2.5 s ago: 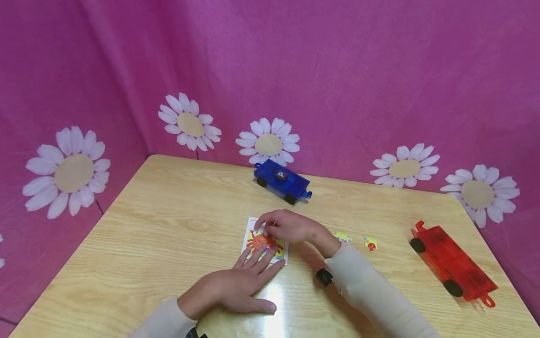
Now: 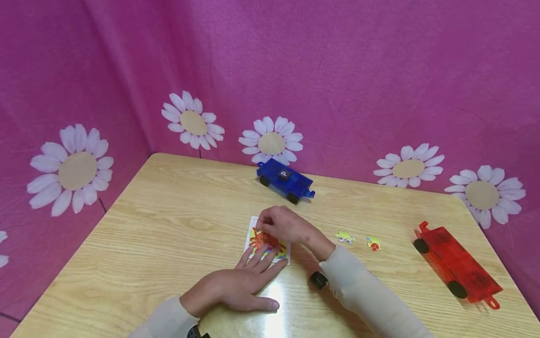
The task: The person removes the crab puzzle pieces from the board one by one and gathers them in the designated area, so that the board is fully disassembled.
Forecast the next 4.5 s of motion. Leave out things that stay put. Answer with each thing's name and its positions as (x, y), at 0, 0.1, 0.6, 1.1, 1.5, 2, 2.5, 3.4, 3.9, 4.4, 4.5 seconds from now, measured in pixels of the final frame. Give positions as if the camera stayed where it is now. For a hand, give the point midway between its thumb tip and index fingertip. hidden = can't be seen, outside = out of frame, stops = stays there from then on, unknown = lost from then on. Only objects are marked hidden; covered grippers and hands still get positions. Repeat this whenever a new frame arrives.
yellow puzzle piece with orange crab arm: (257, 236) (258, 235) (281, 236) (311, 249) (315, 253) stops
right hand: (263, 226) (263, 226) (286, 225) (315, 239) (319, 244) (320, 243) (319, 243) (320, 240) (298, 230) (279, 226) (277, 225)

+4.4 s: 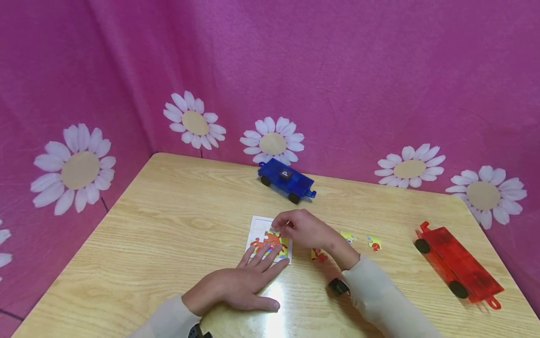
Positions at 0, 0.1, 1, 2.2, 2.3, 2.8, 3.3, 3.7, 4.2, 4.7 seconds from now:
orange crab body puzzle piece: (272, 239) (272, 239) (271, 239) (273, 236) (274, 233) (292, 231) (333, 246) (348, 257) stops
right hand: (280, 226) (278, 225) (278, 225) (276, 224) (278, 221) (297, 218) (333, 232) (345, 241) stops

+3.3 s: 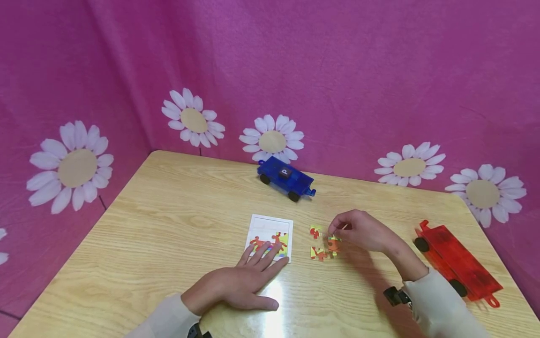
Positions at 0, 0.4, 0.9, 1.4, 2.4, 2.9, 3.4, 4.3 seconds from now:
orange crab body puzzle piece: (332, 245) (347, 256) stops
right hand: (333, 231) (345, 240) (345, 244) (346, 241) (308, 227) (289, 226) (285, 228) (283, 229)

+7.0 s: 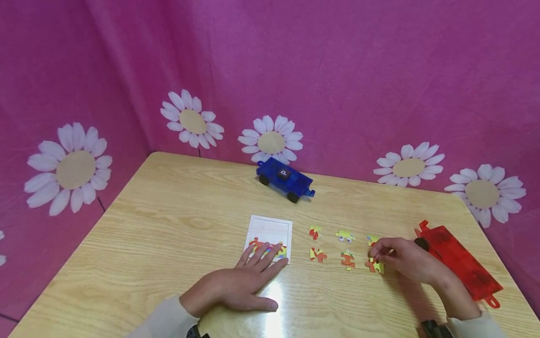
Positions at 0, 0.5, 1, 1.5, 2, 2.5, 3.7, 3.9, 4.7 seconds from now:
corner puzzle piece with red crab legs: (255, 247) (255, 247) (255, 247) (255, 247) (255, 247) (255, 247) (255, 245) (255, 245) (270, 245)
right hand: (371, 255) (370, 253) (349, 240) (301, 230) (267, 239) (262, 243) (262, 239) (260, 237) (274, 233)

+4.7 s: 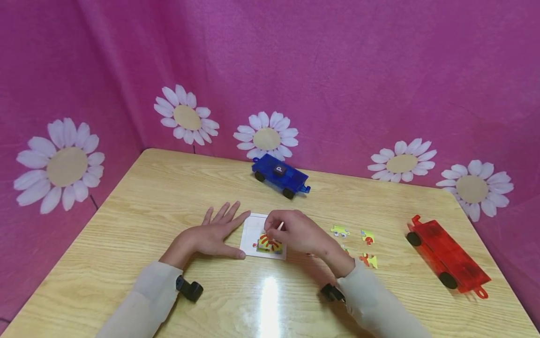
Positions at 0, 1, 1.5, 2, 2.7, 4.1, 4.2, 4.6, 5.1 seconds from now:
corner puzzle piece with red crab legs: (267, 241) (314, 277) stops
right hand: (270, 230) (315, 263) (314, 263) (315, 257) (286, 245) (266, 241) stops

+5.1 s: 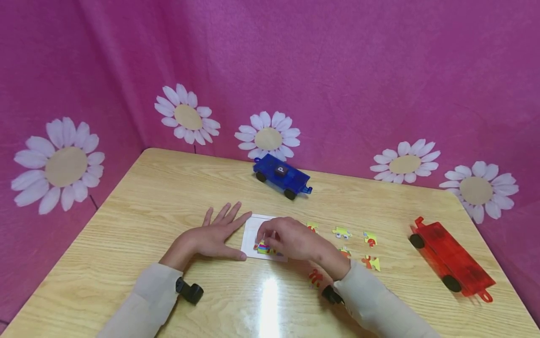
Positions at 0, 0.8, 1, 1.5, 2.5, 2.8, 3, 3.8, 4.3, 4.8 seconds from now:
rainbow-striped puzzle piece: (263, 247) (284, 251) (305, 260) (339, 278) (348, 284) stops
right hand: (265, 239) (287, 240) (306, 248) (336, 266) (344, 271) (344, 268) (343, 266) (311, 251) (290, 244) (281, 243)

